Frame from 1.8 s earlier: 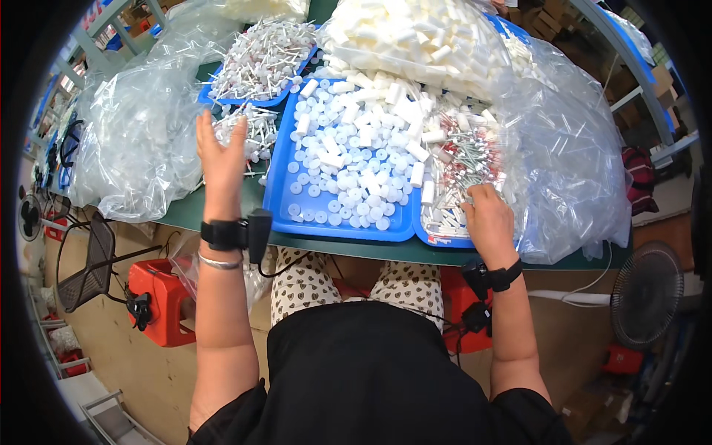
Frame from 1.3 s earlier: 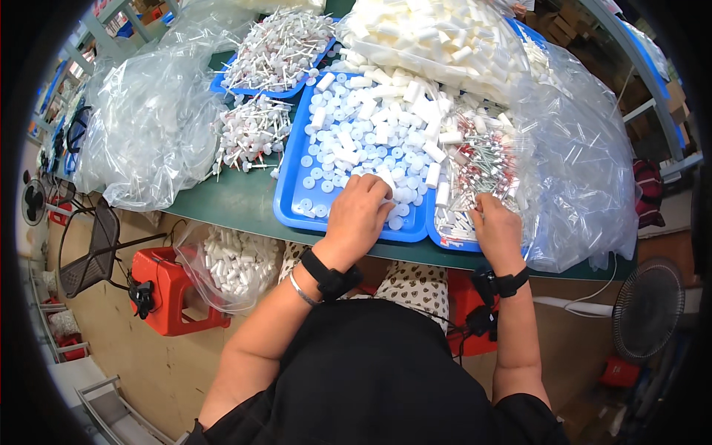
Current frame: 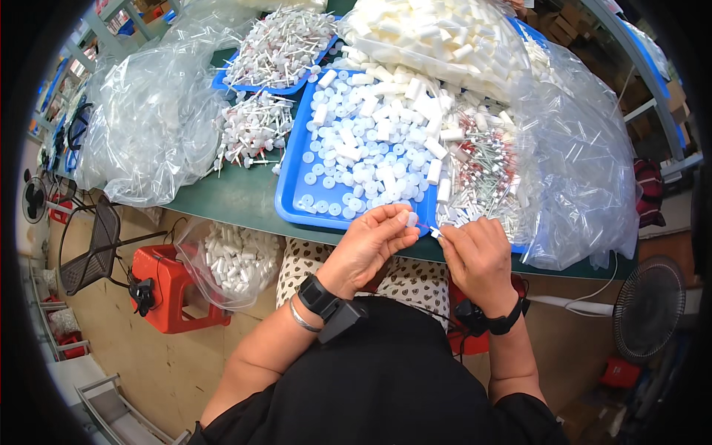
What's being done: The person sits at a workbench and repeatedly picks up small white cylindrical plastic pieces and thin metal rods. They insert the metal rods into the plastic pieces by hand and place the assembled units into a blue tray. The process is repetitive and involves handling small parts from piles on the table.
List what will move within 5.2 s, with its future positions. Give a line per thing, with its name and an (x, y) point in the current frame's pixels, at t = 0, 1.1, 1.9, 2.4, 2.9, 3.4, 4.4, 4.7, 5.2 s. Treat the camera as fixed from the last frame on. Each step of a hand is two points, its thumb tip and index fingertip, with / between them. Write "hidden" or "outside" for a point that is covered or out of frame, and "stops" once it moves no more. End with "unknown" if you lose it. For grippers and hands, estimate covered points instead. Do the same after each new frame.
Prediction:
translucent round plastic cap: (411, 219) (410, 221) (407, 214) (408, 215) (392, 195) hidden hidden hidden hidden
thin metal rod with red tip: (433, 230) (428, 234) (429, 223) (428, 224) (407, 203) hidden hidden hidden hidden
left hand: (403, 213)/(412, 212) (401, 216)/(413, 215) (397, 209)/(407, 201) (399, 211)/(410, 205) (380, 194)/(387, 180) (384, 196)/(387, 178) (391, 206)/(412, 215) (392, 208)/(414, 216) (408, 218)/(420, 222)
right hand: (445, 240)/(448, 233) (468, 210)/(469, 211) (453, 235)/(457, 231) (450, 234)/(455, 231) (448, 218)/(440, 219) (477, 202)/(480, 196) (437, 242)/(446, 239) stops

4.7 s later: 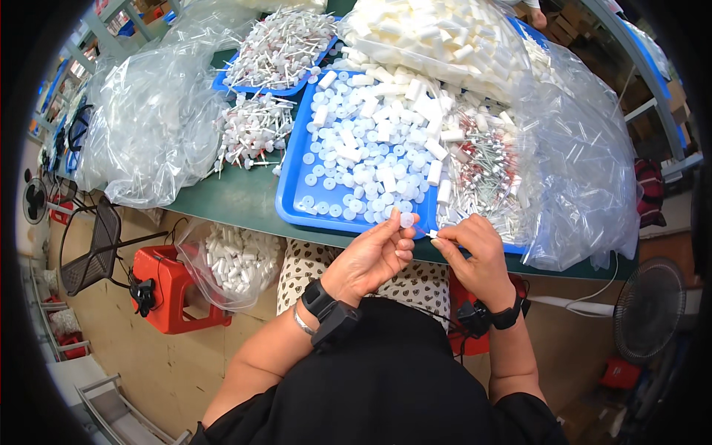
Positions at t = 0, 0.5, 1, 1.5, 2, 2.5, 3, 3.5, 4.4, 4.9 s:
translucent round plastic cap: (407, 219) (415, 223) (424, 229) (411, 213) (407, 205) (420, 222) hidden hidden hidden hidden
thin metal rod with red tip: (432, 234) (433, 233) (430, 231) (429, 227) (428, 217) (430, 226) hidden hidden hidden hidden
translucent round plastic cap: hidden hidden hidden hidden hidden hidden hidden hidden (405, 220) (421, 230)
thin metal rod with red tip: hidden hidden hidden hidden hidden hidden hidden (481, 200) (432, 233) (429, 235)
left hand: (393, 209)/(415, 218) (408, 219)/(420, 223) (413, 224)/(426, 229) (398, 210)/(411, 211) (396, 202)/(410, 196) (415, 224)/(424, 210) (271, 104)/(279, 102) (388, 216)/(393, 202) (393, 211)/(411, 218) (412, 228)/(426, 229)
right hand: (437, 242)/(446, 239) (440, 240)/(446, 239) (430, 237)/(433, 238) (471, 207)/(477, 209) (456, 234)/(459, 228) (441, 227)/(431, 239) (477, 193)/(482, 192) (482, 206)/(487, 204) (441, 240)/(447, 238) (432, 243)/(431, 248)

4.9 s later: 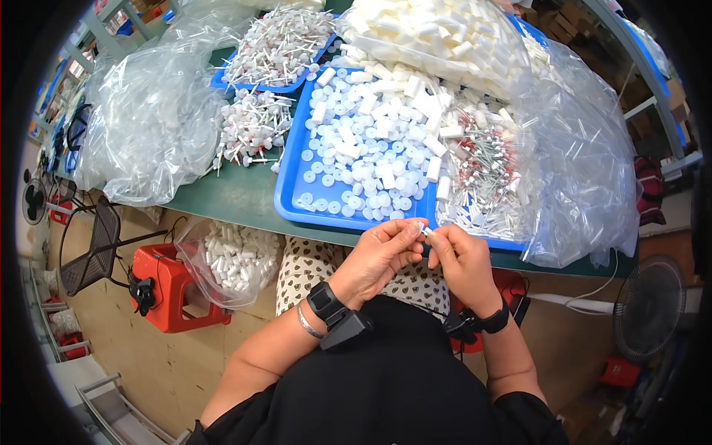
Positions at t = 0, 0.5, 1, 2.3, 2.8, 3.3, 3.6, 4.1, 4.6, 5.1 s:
translucent round plastic cap: (419, 227) (419, 225) (410, 222) (376, 183) hidden hidden hidden hidden hidden hidden
thin metal rod with red tip: (428, 231) (428, 235) (427, 235) (389, 191) hidden hidden hidden hidden hidden hidden
translucent round plastic cap: hidden hidden hidden hidden hidden (399, 199) (405, 221) (405, 221) (420, 229) (400, 212)
thin metal rod with red tip: hidden hidden hidden hidden hidden (457, 220) (434, 228) (435, 230) (426, 232) (418, 224)
left hand: (411, 225)/(425, 225) (406, 220)/(422, 223) (398, 214)/(412, 216) (367, 186)/(377, 180) (387, 205)/(390, 187) (398, 202)/(404, 195) (392, 210)/(410, 210) (398, 215)/(410, 211) (410, 227)/(424, 225) (387, 204)/(399, 204)
right hand: (431, 239)/(430, 244) (434, 232)/(427, 239) (470, 214)/(472, 215) (444, 214)/(440, 211) (475, 189)/(479, 188) (458, 222)/(465, 217) (441, 237)/(446, 233) (443, 239)/(449, 234) (430, 239)/(434, 237) (476, 206)/(479, 205)

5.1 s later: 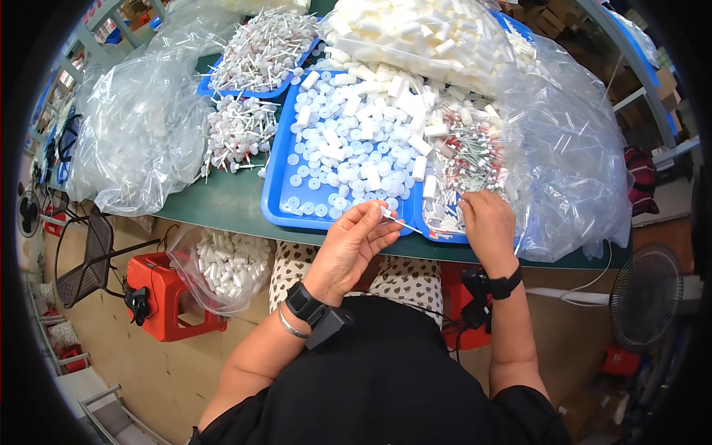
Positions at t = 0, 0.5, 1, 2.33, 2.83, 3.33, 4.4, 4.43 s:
translucent round plastic cap: hidden hidden hidden hidden hidden (395, 211) (411, 228) (412, 229)
thin metal rod with red tip: hidden hidden hidden hidden (461, 190) (424, 226) (417, 230) (416, 231)
left hand: (373, 206)/(386, 205) (370, 203)/(383, 199) (378, 204)/(390, 198) (363, 199)/(365, 185) (386, 218)/(385, 210) (384, 206)/(396, 205) (400, 224)/(413, 228) (400, 226)/(413, 230)
right hand: (464, 203)/(467, 202) (456, 209)/(462, 209) (433, 233)/(439, 227) (464, 194)/(466, 187) (465, 199)/(465, 188) (431, 235)/(435, 232) (418, 240)/(419, 241) (418, 241)/(418, 242)

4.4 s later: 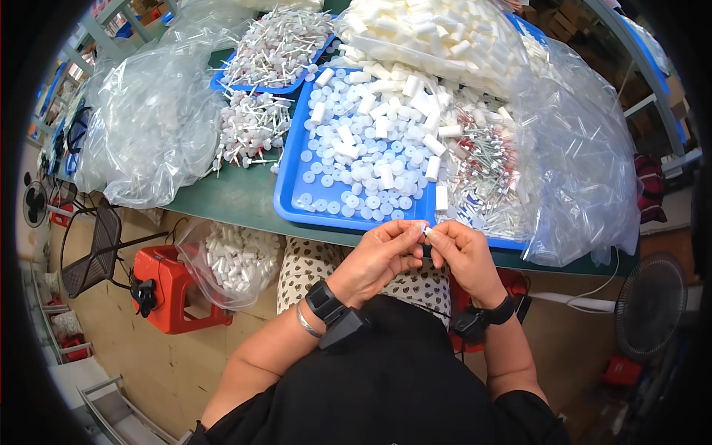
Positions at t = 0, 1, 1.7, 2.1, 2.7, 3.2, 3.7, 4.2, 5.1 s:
translucent round plastic cap: (424, 228) (402, 208) (402, 206) (409, 219) hidden hidden hidden hidden hidden
thin metal rod with red tip: (428, 230) (422, 219) (424, 218) (415, 223) hidden hidden hidden hidden hidden
translucent round plastic cap: hidden hidden hidden hidden hidden hidden (380, 193) (390, 206) (420, 226)
thin metal rod with red tip: hidden hidden hidden hidden hidden hidden hidden (492, 198) (458, 227)
left hand: (412, 225)/(425, 230) (390, 207)/(402, 204) (390, 206)/(402, 200) (397, 215)/(405, 207) (378, 206)/(378, 192) (375, 202)/(376, 196) (378, 188)/(384, 185) (385, 200)/(397, 198) (408, 220)/(425, 217)
right hand: (429, 240)/(430, 241) (464, 211)/(466, 209) (441, 228)/(446, 223) (426, 229)/(418, 234) (483, 199)/(480, 197) (485, 204)/(484, 204) (492, 203)/(487, 203) (488, 202)/(489, 195) (448, 231)/(444, 220)

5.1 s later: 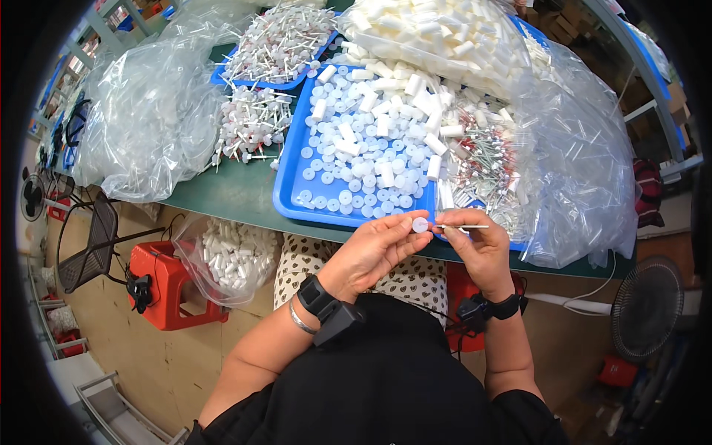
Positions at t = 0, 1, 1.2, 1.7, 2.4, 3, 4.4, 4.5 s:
translucent round plastic cap: (419, 225) (422, 226) (422, 227) (410, 216) (406, 208) (317, 130) hidden hidden
thin metal rod with red tip: (458, 227) (426, 228) (426, 230) (426, 230) (427, 217) (333, 138) hidden hidden
left hand: (408, 219)/(424, 217) (412, 226)/(426, 224) (413, 225)/(427, 223) (398, 210)/(410, 209) (394, 205)/(407, 200) (311, 137)/(322, 131) (397, 208)/(393, 200) (396, 207)/(393, 199)
right hand: (448, 231)/(444, 219) (427, 238)/(433, 236) (426, 238)/(431, 236) (467, 215)/(469, 217) (448, 229)/(452, 225) (462, 212)/(455, 201) (453, 221)/(459, 218) (448, 223)/(455, 221)

